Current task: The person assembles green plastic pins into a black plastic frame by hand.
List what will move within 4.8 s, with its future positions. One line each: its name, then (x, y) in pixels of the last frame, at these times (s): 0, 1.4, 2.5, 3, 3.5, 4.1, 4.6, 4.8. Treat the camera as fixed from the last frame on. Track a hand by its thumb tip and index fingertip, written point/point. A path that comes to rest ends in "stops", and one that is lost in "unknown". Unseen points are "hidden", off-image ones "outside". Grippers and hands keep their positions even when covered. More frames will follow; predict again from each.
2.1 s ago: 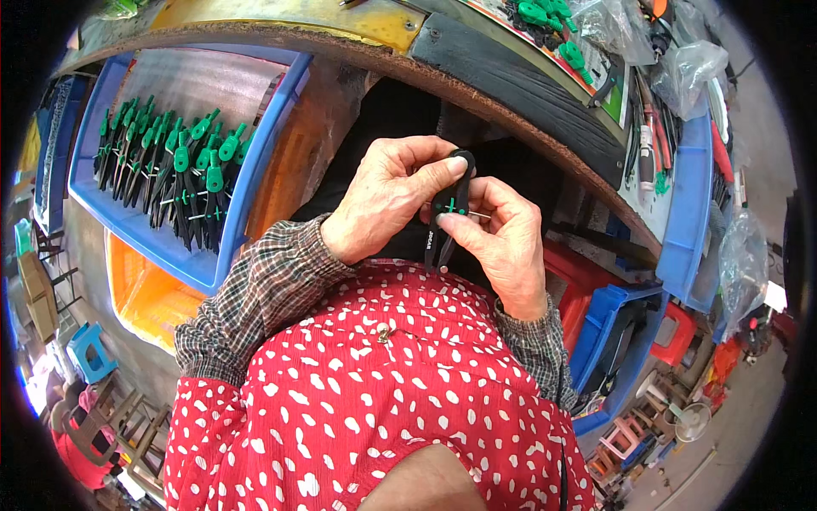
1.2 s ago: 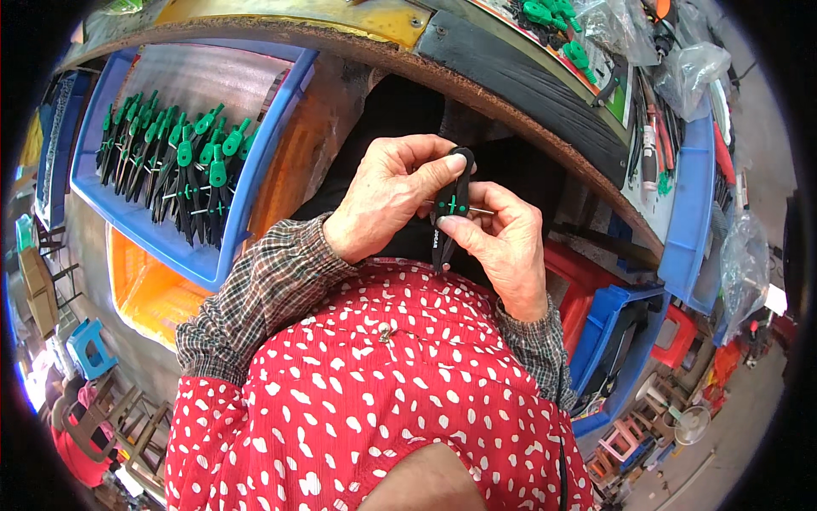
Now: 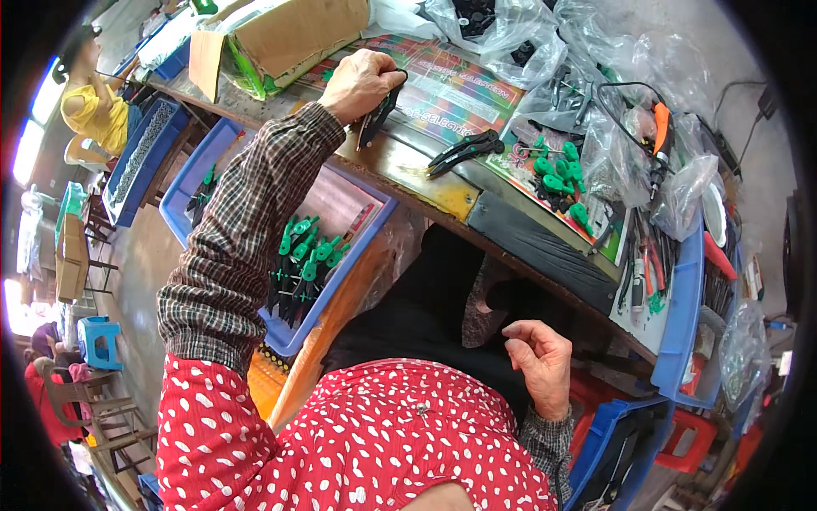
black compass leg with round head: (462, 144) (476, 133) (459, 136) (490, 201) (501, 245) (487, 275) stops
metal pin with green wheel: hidden hidden (581, 144) (564, 255) (542, 290) (516, 308) stops
left hand: (403, 76)/(394, 75) (472, 138)/(465, 128) (457, 149)/(457, 152) (483, 215)/(480, 222) (502, 265)/(491, 263) (496, 297)/(486, 293) unknown
right hand: (508, 342)/(509, 333) (574, 226)/(580, 220) (588, 155)/(593, 153) (572, 268)/(582, 261) (547, 304)/(557, 297) (522, 321)/(534, 313) (532, 311)/(538, 312) (532, 312)/(532, 315)

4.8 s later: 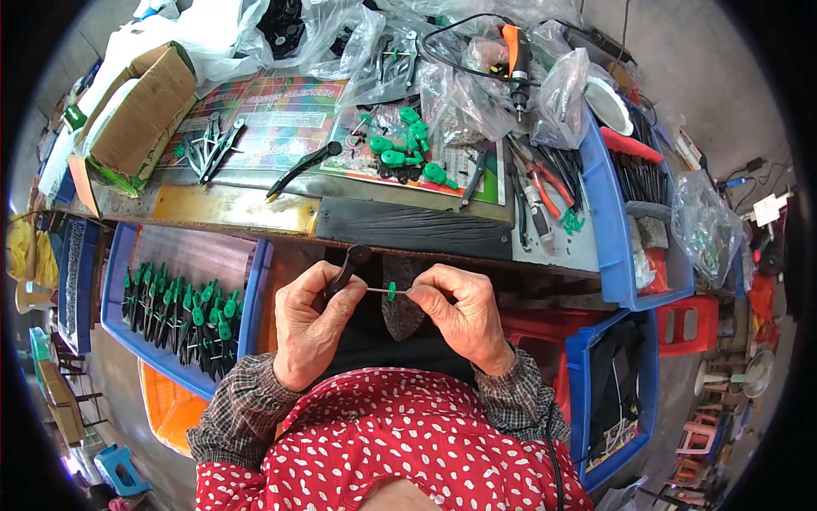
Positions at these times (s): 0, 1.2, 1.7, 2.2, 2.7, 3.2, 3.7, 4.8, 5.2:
black compass leg with round head: (345, 273) (345, 276) (345, 281) (345, 286) (347, 286) (347, 288) (352, 294) (323, 316) (302, 342)
metal pin with green wheel: (392, 291) (391, 288) (389, 293) (390, 297) (390, 298) (391, 298) (391, 312) (374, 336) (349, 352)
left hand: (358, 288)/(356, 292) (355, 290)/(352, 295) (357, 293)/(355, 299) (359, 297)/(356, 303) (361, 299)/(358, 302) (363, 300)/(359, 303) (365, 310)/(362, 304) (325, 333)/(323, 318) (298, 349)/(304, 332)
right hand: (409, 292)/(417, 294) (414, 284)/(418, 298) (409, 292)/(413, 295) (410, 291)/(414, 299) (408, 299)/(412, 291) (408, 299)/(412, 296) (387, 327)/(394, 305) (367, 352)/(377, 331) (345, 367)/(351, 346)

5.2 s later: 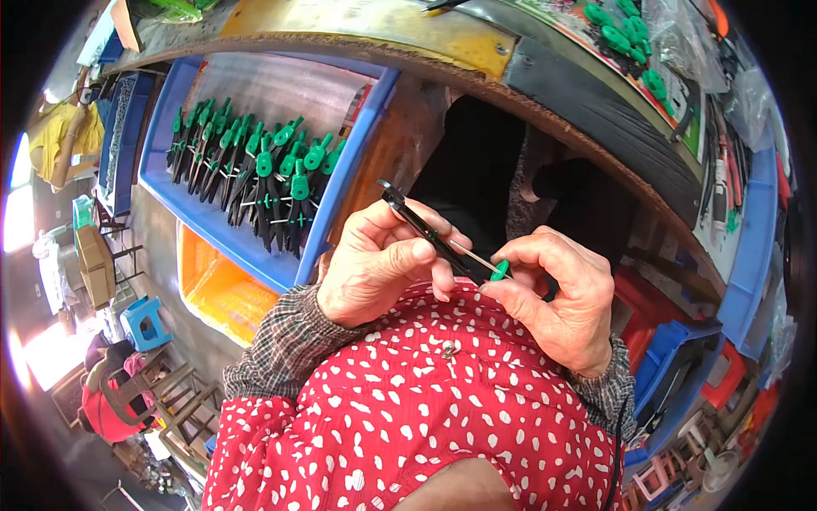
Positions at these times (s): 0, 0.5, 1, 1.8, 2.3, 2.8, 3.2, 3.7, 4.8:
black compass leg with round head: (429, 234) (396, 228) (397, 222) (411, 226) (442, 233) (447, 234) stops
metal pin with green wheel: (499, 271) (458, 257) (451, 247) (463, 243) (487, 257) stops
left hand: (422, 245)/(434, 218) (390, 238)/(402, 219) (391, 236)/(405, 212) (411, 240)/(416, 220) (435, 247)/(441, 237) (436, 249)/(441, 234) (439, 248)/(443, 234) (447, 256)/(445, 241) (446, 254)/(444, 242)
right hand: (485, 290)/(506, 264) (449, 279)/(465, 247) (445, 267)/(457, 237) (457, 267)/(469, 243) (489, 265)/(497, 239) (489, 272)/(498, 242) (499, 263)/(495, 234) (493, 255)/(490, 235) (482, 266)/(485, 233)

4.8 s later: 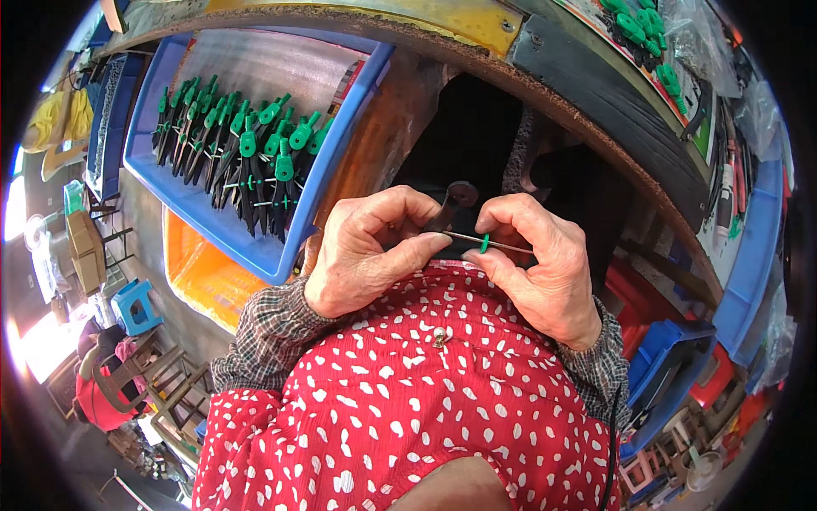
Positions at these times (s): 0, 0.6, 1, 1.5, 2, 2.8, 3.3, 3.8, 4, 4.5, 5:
black compass leg with round head: (443, 217) (439, 215) (439, 215) (442, 217) (443, 218) (466, 230) (520, 239) (515, 225) (513, 220) (511, 218) (506, 218)
metal pin with green wheel: (485, 243) (481, 238) (480, 239) (482, 238) (480, 238) (498, 240) (536, 242) (533, 233) stops
left hand: (437, 241)/(435, 228) (434, 240)/(430, 228) (437, 239)/(434, 229) (439, 240)/(434, 228) (439, 240)/(435, 229) (451, 249)/(451, 226) (514, 254)/(512, 231) (516, 239)/(510, 214) (513, 235)/(507, 210) (508, 232)/(502, 207) (504, 230)/(499, 207)
right hand: (476, 255)/(480, 221) (469, 263)/(485, 228) (472, 255)/(481, 212) (470, 256)/(485, 225) (469, 260)/(484, 222) (488, 258)/(496, 222) (527, 256)/(536, 223) (531, 239)/(533, 227) (531, 238)/(530, 225) stops

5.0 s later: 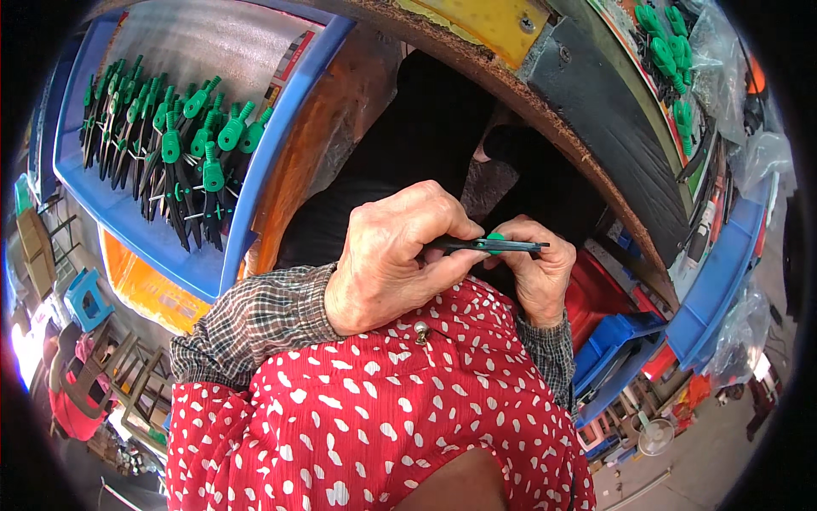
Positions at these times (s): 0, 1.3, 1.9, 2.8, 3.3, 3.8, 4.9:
black compass leg with round head: (479, 244) (475, 240) (471, 237) (474, 242) (482, 247) (497, 274) (484, 237)
metal pin with green wheel: (495, 243) (497, 238) (497, 238) (504, 245) (497, 249) (511, 282) (513, 253)
left hand: (474, 254)/(472, 233) (469, 250)/(467, 229) (464, 248)/(462, 228) (468, 254)/(468, 229) (464, 262)/(486, 237) (501, 293)/(520, 273) (506, 267)/(513, 241)
right hand: (498, 248)/(494, 234) (505, 242)/(496, 233) (508, 241)/(498, 236) (510, 247)/(506, 243) (507, 255)/(511, 251) (519, 290)/(526, 283) (702, 168)/(705, 151)

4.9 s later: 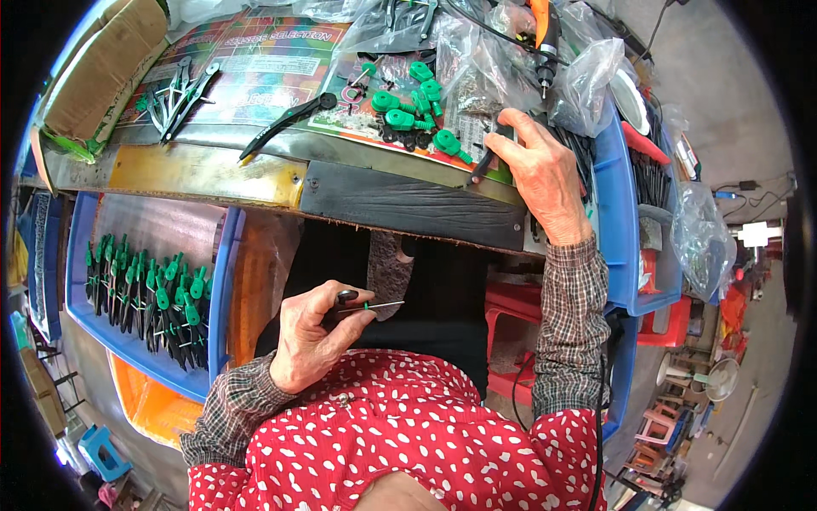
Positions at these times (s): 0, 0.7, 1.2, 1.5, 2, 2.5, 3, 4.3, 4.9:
black compass leg with round head: (341, 304) (339, 297) (342, 293) (371, 299) (415, 293) (422, 296) (417, 311) (412, 288) (413, 292)
metal pin with green wheel: (366, 307) (368, 301) (377, 301) (406, 309) (445, 304) (449, 302) (443, 312) (442, 295) (441, 300)
black compass leg with metal tip: (489, 156) (529, 174) (528, 247) (524, 290) (519, 293) (501, 298) (493, 310) stops
left hand: (368, 318)/(362, 299) (367, 310)/(367, 292) (380, 310)/(378, 296) (410, 318)/(406, 298) (442, 316)/(442, 298) (447, 312)/(445, 293) (439, 324)/(440, 302) (444, 302)/(444, 294) (445, 309)/(444, 300)
right hand: (507, 154)/(498, 140) (508, 197)/(521, 180) (514, 259)/(514, 238) (495, 305)/(500, 278) (498, 311)/(499, 288) (483, 311)/(486, 288) (470, 314)/(475, 296) (476, 306)/(479, 285) (472, 313)/(477, 292)

